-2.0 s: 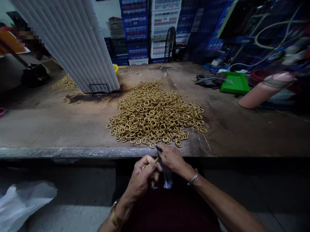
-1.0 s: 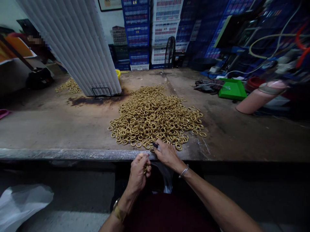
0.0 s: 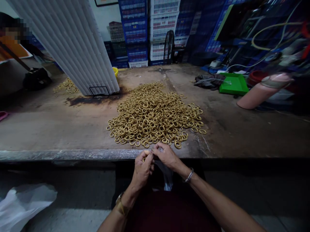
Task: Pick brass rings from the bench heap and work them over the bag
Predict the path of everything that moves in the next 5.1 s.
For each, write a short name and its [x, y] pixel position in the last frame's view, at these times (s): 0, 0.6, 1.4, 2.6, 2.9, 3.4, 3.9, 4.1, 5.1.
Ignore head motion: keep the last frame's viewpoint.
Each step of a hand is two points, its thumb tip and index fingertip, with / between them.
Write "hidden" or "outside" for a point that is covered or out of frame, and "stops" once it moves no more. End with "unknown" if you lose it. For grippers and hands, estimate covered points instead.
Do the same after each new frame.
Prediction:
small black hand tool: [160, 150] [158, 157] [154, 139] [163, 137] [166, 141] [168, 144] [158, 153] [156, 153] [153, 143]
bunch of brass rings: hidden hidden hidden hidden [159, 144] [160, 144] [157, 149] [154, 150] [141, 166]
left hand: [153, 153]/[153, 158] [154, 154]/[154, 161] [163, 181]/[162, 172] [157, 140]/[155, 143] [161, 142]/[160, 147] [163, 145]/[162, 150] [158, 150]/[158, 154] [156, 152]/[156, 157] [143, 152]/[143, 153]
right hand: [153, 149]/[155, 153] [159, 158]/[157, 160] [154, 141]/[152, 137] [161, 138]/[160, 134] [159, 139]/[160, 145] [161, 142]/[160, 146] [161, 154]/[158, 156] [160, 155]/[157, 155] [149, 142]/[148, 145]

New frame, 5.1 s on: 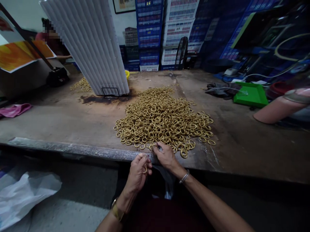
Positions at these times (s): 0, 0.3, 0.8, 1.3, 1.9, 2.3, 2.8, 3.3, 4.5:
small black hand tool: [158, 148] [164, 151] [165, 152] [166, 151] [158, 160] [151, 147] [152, 145] [159, 154] [156, 158]
bunch of brass rings: [144, 169] [155, 152] [156, 155] [158, 155] [156, 158] [142, 174] [142, 168] [152, 155] [152, 156]
left hand: [148, 155]/[147, 157] [157, 154]/[156, 153] [158, 157]/[158, 160] [157, 156]/[158, 163] [158, 160]/[157, 166] [144, 159]/[146, 163] [145, 156]/[145, 159] [154, 153]/[155, 154] [151, 155]/[151, 161]
right hand: [154, 147]/[153, 149] [157, 149]/[153, 149] [158, 151]/[156, 151] [160, 151]/[159, 156] [161, 160]/[158, 160] [152, 149]/[154, 146] [155, 150]/[153, 146] [156, 155]/[157, 159] [157, 161]/[154, 162]

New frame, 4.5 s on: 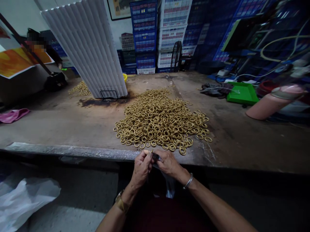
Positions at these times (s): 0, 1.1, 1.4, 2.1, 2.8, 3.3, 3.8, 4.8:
small black hand tool: [156, 157] [148, 142] [147, 143] [152, 148] [158, 148] [160, 147] [153, 157] [143, 143]
bunch of brass rings: [152, 154] [137, 169] [136, 166] [144, 163] [150, 154] [150, 154] [149, 153] [134, 168]
left hand: [151, 153]/[151, 159] [139, 156]/[141, 154] [137, 153]/[138, 158] [146, 151]/[146, 151] [151, 151]/[152, 156] [149, 152]/[150, 157] [151, 153]/[151, 157] [134, 157]/[137, 157]
right hand: [157, 159]/[154, 161] [149, 145]/[151, 142] [151, 146]/[149, 143] [153, 150]/[153, 149] [151, 148]/[153, 153] [153, 148]/[153, 151] [154, 158]/[151, 159] [143, 146]/[146, 143]

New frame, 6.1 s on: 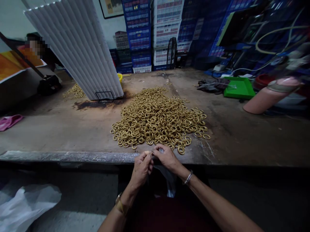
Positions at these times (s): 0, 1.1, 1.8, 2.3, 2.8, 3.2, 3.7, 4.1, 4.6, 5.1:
small black hand tool: [160, 150] [155, 155] [151, 154] [148, 144] [162, 147] [162, 149] [168, 148] [171, 150] [164, 156] [166, 145]
bunch of brass rings: [151, 157] [150, 156] [146, 158] [137, 166] [146, 161] [147, 157] [157, 162] [158, 164] [160, 160] [152, 165]
left hand: [151, 153]/[153, 159] [150, 154]/[151, 160] [146, 157]/[145, 163] [138, 156]/[141, 153] [148, 150]/[149, 147] [156, 152]/[156, 155] [160, 152]/[161, 156] [161, 152]/[162, 156] [163, 156]/[161, 163] [153, 152]/[154, 157]
right hand: [153, 150]/[155, 154] [157, 157]/[154, 159] [154, 157]/[151, 156] [153, 147]/[151, 145] [155, 150]/[156, 152] [155, 148]/[157, 153] [161, 149]/[163, 153] [164, 150]/[164, 153] [164, 159]/[163, 162] [167, 148]/[167, 147]

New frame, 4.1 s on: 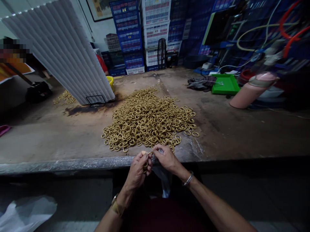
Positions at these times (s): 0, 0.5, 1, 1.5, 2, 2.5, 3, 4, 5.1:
small black hand tool: [160, 151] [154, 157] [157, 146] [154, 145] [158, 153] [157, 152] [159, 154] [169, 148] [171, 147]
bunch of brass rings: [146, 166] [148, 162] [140, 168] [138, 166] [144, 166] [143, 161] [146, 163] [141, 172] [151, 162]
left hand: [148, 154]/[150, 158] [150, 158]/[150, 165] [141, 155]/[143, 159] [141, 155]/[144, 153] [146, 152]/[148, 154] [149, 155]/[150, 159] [148, 154]/[149, 159] [142, 157]/[145, 163] [153, 150]/[154, 147]
right hand: [154, 151]/[153, 154] [154, 160]/[153, 163] [157, 149]/[158, 147] [157, 148]/[156, 147] [153, 152]/[152, 151] [150, 151]/[153, 156] [153, 153]/[154, 157] [167, 150]/[167, 147] [163, 146]/[163, 148]

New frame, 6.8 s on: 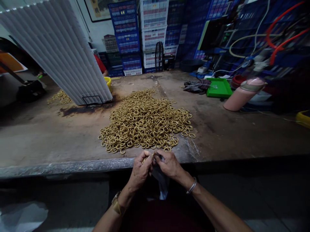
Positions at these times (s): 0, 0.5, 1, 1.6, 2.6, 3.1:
small black hand tool: [159, 157] [157, 160] [195, 133] [188, 138] [158, 159] [153, 166]
brass ring: [192, 135] [192, 135] hidden hidden [147, 164] [146, 164]
left hand: [152, 156]/[152, 161] [154, 162]/[153, 168] unknown
right hand: [156, 156]/[155, 160] [159, 161]/[156, 160] [193, 135]/[193, 132] [185, 139]/[186, 138] [151, 158]/[151, 163] [153, 167]/[150, 170]

